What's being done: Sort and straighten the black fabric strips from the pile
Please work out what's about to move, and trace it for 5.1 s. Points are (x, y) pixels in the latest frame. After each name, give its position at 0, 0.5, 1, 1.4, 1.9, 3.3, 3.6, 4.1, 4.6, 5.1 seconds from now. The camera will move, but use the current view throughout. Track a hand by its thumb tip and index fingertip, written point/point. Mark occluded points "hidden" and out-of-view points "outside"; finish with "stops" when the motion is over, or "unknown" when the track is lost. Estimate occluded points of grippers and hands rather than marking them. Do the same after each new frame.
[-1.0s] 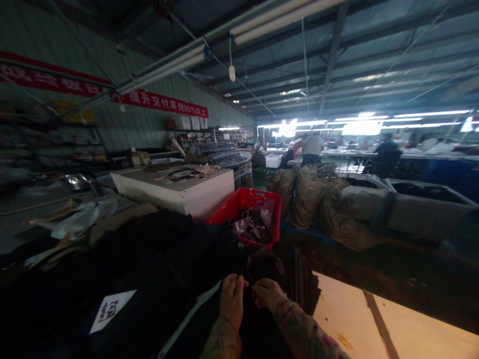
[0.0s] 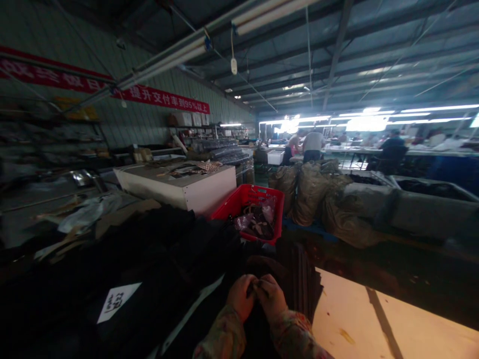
brown fabric tie strip: (262, 262) (261, 262) (263, 267) (263, 265) (244, 298) (251, 337) (256, 322) (254, 316) stops
left hand: (254, 288)/(259, 283) (255, 291)/(259, 290) (254, 290)/(254, 294) (251, 288)/(253, 286) (213, 305)/(212, 312) unknown
right hand: (255, 285)/(253, 291) (256, 277)/(260, 285) (254, 304)/(259, 301) (261, 301)/(264, 309) (268, 300)/(276, 309) outside (200, 351)/outside (179, 350)/(175, 357) outside outside

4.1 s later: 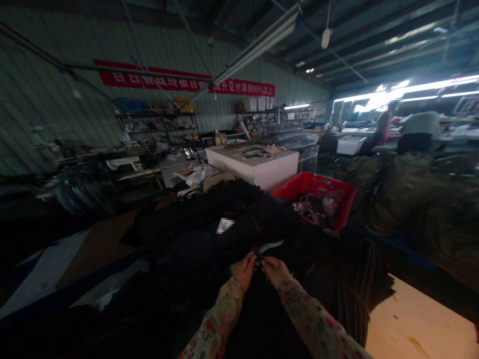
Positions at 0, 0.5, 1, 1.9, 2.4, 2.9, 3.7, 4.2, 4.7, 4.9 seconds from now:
left hand: (252, 257)/(255, 254) (247, 262)/(254, 260) (255, 263)/(256, 264) (252, 269)/(256, 272) (253, 269)/(256, 272) (255, 270)/(258, 273) (252, 267)/(252, 274) (253, 268)/(253, 273) (255, 271)/(255, 267) (255, 272)/(255, 266)
right hand: (262, 259)/(257, 263) (254, 272)/(251, 275) (257, 266)/(254, 267) (259, 279)/(253, 278) (260, 278)/(256, 274) (259, 274)/(258, 281) (253, 282)/(247, 281) (256, 266)/(256, 270) (256, 268)/(255, 272) (255, 269)/(254, 274)

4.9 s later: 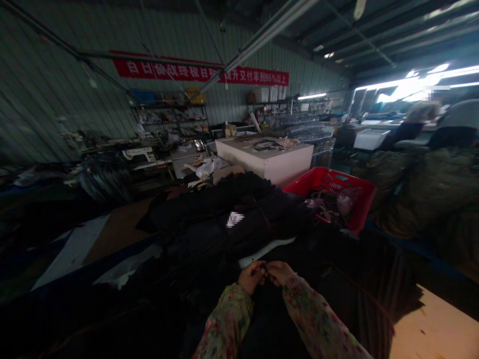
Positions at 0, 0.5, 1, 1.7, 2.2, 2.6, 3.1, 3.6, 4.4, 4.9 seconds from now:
left hand: (266, 270)/(265, 263) (264, 267)/(262, 271) (266, 275)/(266, 275) (265, 269)/(266, 271) (265, 267)/(266, 263) (260, 264)/(261, 266) (259, 264)/(261, 262) (257, 262)/(259, 260) (260, 262)/(258, 263) (250, 262)/(251, 266)
right hand: (266, 266)/(265, 271) (263, 265)/(265, 275) (267, 268)/(265, 264) (271, 272)/(266, 265) (270, 268)/(267, 265) (267, 269)/(263, 269) (265, 269)/(263, 267) (266, 271)/(260, 266) (265, 272)/(262, 270) (264, 279)/(262, 280)

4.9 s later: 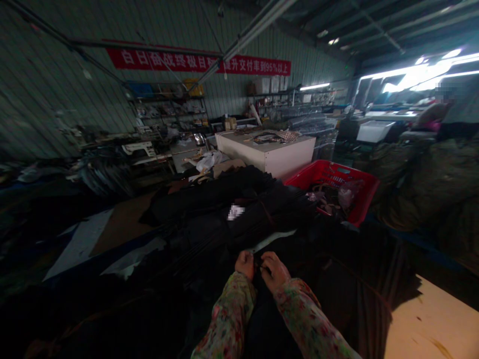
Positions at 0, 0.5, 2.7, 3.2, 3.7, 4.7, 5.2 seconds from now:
stack of black fabric pieces: (314, 309) (314, 309) (297, 329) (289, 296) stops
brown fabric tie strip: (331, 259) (335, 260) (341, 264) stops
brown fabric tie strip: hidden hidden hidden (287, 319) (282, 302) (287, 299) (284, 302)
left hand: (251, 253)/(252, 257) (256, 254)/(257, 254) (260, 260)/(255, 270) (259, 250)/(256, 259) (277, 248)/(273, 253) (279, 265)/(276, 276) (278, 263)/(274, 274)
right hand: (265, 269)/(262, 271) (264, 261)/(260, 258) unknown

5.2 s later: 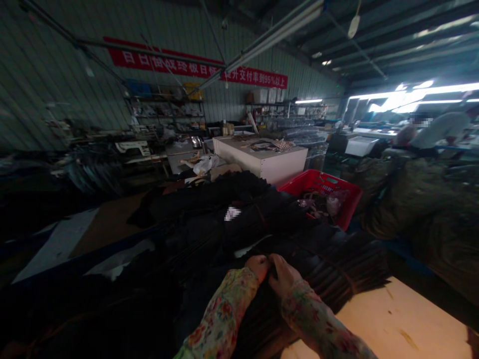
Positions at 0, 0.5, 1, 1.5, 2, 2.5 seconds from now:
left hand: (271, 260)/(267, 271) (271, 261)/(268, 271) (269, 265)/(269, 272) (272, 265)/(267, 256) (268, 274)/(269, 270) (266, 270)/(267, 275)

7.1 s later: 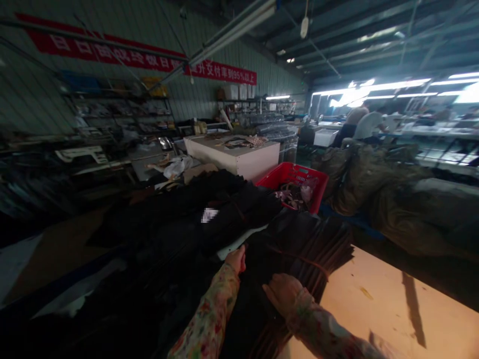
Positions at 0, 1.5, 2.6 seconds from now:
brown fabric tie strip: (274, 319) (264, 299) (260, 297)
left hand: (246, 241)/(243, 257) (256, 276)/(261, 278) (255, 279)/(260, 277)
right hand: (265, 283)/(270, 290) (260, 268)/(257, 270) (262, 283)/(263, 284)

